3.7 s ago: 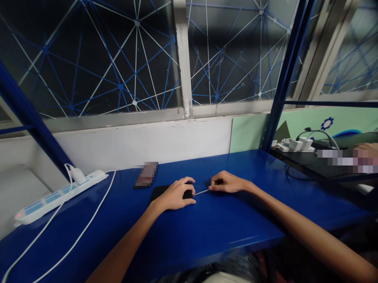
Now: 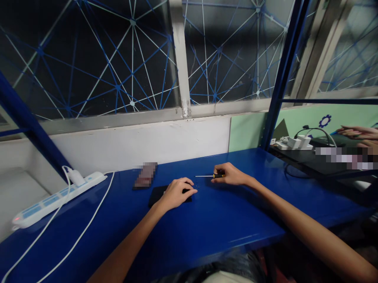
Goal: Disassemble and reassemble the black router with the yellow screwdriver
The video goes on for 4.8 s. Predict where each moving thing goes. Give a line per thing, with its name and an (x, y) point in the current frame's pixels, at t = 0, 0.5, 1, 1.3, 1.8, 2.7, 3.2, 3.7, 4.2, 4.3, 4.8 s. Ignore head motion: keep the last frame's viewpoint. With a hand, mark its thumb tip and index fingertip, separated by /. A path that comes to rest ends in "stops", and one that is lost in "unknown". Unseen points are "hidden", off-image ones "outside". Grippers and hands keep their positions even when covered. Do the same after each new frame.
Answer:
black router casing: (171, 194) (171, 194) (174, 192) (174, 193) (180, 188) (188, 183) (191, 183) (188, 183) (187, 183) stops
left hand: (197, 191)/(196, 194) (194, 185)/(193, 181) (182, 203)/(190, 180) (183, 202)/(189, 186) (192, 194)/(193, 182) (198, 191)/(201, 179) (188, 192)/(193, 181) (183, 190)/(182, 183) (181, 189)/(179, 185) (181, 189)/(179, 185) (181, 191)/(174, 188)
right hand: (213, 182)/(219, 178) (212, 178)/(218, 176) (212, 177)/(218, 175) (213, 178)/(217, 176) (218, 177)/(218, 174) (219, 177)/(216, 173) (206, 174)/(207, 168) (199, 191)/(195, 177) (200, 190)/(197, 179) (200, 190)/(198, 179) (196, 197)/(197, 183)

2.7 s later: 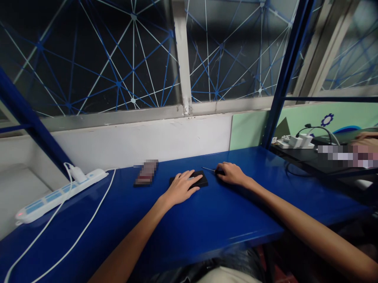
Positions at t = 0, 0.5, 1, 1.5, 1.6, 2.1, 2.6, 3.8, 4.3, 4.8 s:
left hand: (199, 188)/(202, 177) (189, 189)/(194, 179) (184, 187)/(183, 180) (183, 186)/(180, 182) (182, 186)/(180, 182) (182, 189)/(176, 185) (183, 193)/(177, 187) (180, 186)/(173, 184) (180, 191)/(174, 181) (181, 189)/(173, 183)
right hand: (220, 175)/(217, 170) (207, 172)/(208, 165) (200, 188)/(196, 174) (201, 187)/(199, 177) (201, 187)/(199, 177) (198, 194)/(198, 180) (197, 194)/(199, 183) (198, 199)/(199, 176) (199, 201)/(198, 174) (197, 196)/(197, 175)

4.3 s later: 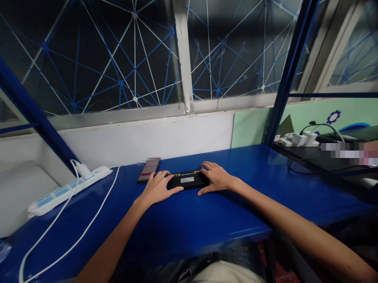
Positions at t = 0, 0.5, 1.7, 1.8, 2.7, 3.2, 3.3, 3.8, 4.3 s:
left hand: (181, 188)/(176, 178) (182, 186)/(175, 180) (180, 192)/(177, 178) (180, 193)/(176, 179) (179, 194)/(174, 184) (178, 192)/(172, 189) (178, 194)/(173, 189) (175, 194)/(175, 185) (174, 180)/(173, 175)
right hand: (200, 197)/(199, 172) (198, 193)/(198, 172) (200, 194)/(200, 177) (200, 194)/(199, 176) (203, 198)/(199, 178) (205, 202)/(200, 181) (206, 203)/(201, 182) (200, 186)/(203, 186) (198, 180)/(196, 172)

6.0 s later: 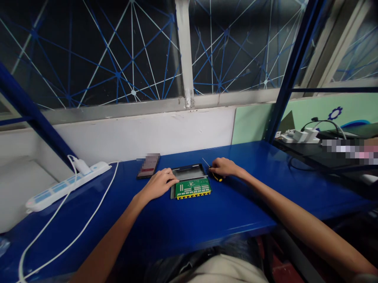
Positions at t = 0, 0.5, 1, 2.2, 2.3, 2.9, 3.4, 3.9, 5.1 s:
yellow and black screwdriver: (214, 172) (214, 151) (211, 146) (202, 155) (202, 155) (201, 156) (203, 157) stops
left hand: (178, 180)/(178, 183) (177, 179)/(177, 183) (180, 175)/(181, 178) (200, 174)/(202, 176) (200, 174)/(202, 177) (201, 174)/(202, 175) (201, 175)/(203, 175) (202, 174)/(202, 175) (201, 173)/(205, 172)
right hand: (210, 170)/(216, 174) (213, 152)/(213, 152) (207, 142)/(212, 146) (197, 154)/(203, 154) (197, 154)/(203, 155) (195, 157)/(198, 149) (195, 156)/(200, 149) (195, 156)/(204, 157) (195, 162)/(196, 153)

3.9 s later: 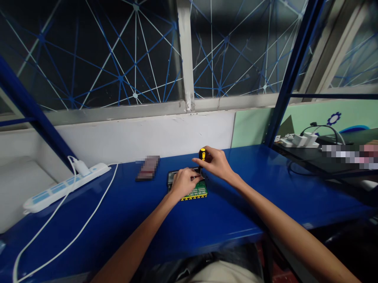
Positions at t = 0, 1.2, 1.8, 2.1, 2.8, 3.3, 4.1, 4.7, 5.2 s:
left hand: (201, 177)/(201, 178) (201, 176)/(205, 176) (208, 197)/(205, 177) (203, 178)/(206, 176) stops
right hand: (195, 159)/(204, 160) (194, 165)/(196, 156) (195, 165)/(196, 158) stops

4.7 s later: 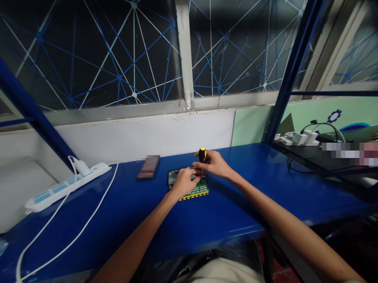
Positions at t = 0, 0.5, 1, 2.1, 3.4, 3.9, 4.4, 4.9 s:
yellow and black screwdriver: (202, 160) (203, 160) (202, 159) (201, 158) (202, 157) (202, 157) (205, 152) (220, 143)
left hand: (201, 176)/(203, 176) (201, 176)/(204, 176) (201, 175)/(204, 175) (201, 176)/(205, 176) (201, 175)/(203, 175) (200, 175)/(203, 174) (200, 177)/(203, 175) (214, 171)/(214, 168)
right hand: (194, 165)/(195, 159) (195, 164)/(195, 158) (195, 163)/(196, 158) (195, 163)/(196, 159) (197, 161)/(197, 160) (197, 161)/(198, 162) (199, 155)/(200, 156) (216, 144)/(218, 145)

